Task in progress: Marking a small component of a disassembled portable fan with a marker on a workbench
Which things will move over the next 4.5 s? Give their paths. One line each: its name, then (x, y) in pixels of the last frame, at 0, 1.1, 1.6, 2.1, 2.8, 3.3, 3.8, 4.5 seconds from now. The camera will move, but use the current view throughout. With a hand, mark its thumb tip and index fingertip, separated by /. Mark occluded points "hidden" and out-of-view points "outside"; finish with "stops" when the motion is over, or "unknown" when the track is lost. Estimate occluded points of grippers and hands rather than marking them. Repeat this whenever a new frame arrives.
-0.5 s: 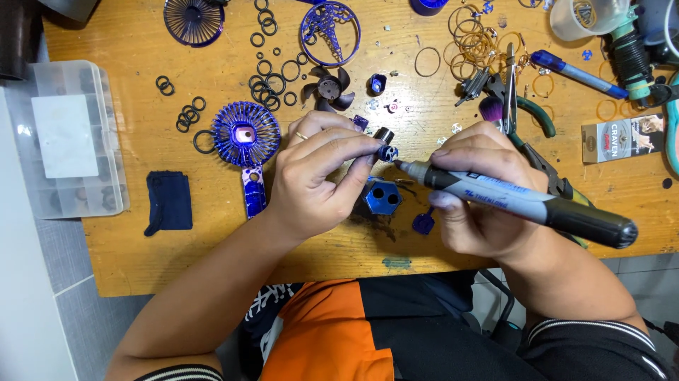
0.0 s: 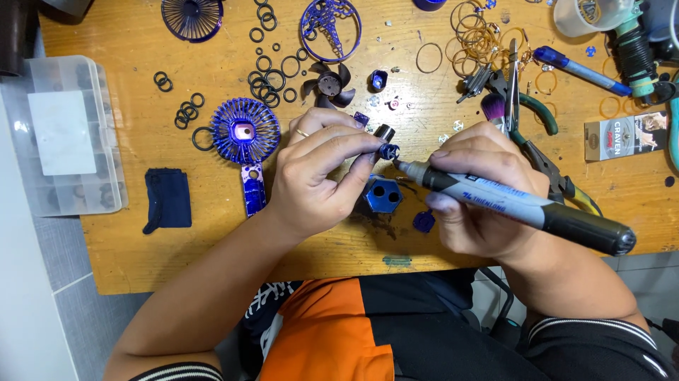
grey and black marker: (516, 204) (513, 205) (515, 203) (518, 198) (518, 205) (525, 194) (454, 174) (445, 188)
right hand: (437, 196)/(444, 157) (435, 194)/(443, 156) (434, 194)/(444, 152) (435, 191)/(449, 148) (436, 192)/(447, 155) (443, 184)/(454, 147) (404, 176)/(439, 169) (403, 183)/(431, 172)

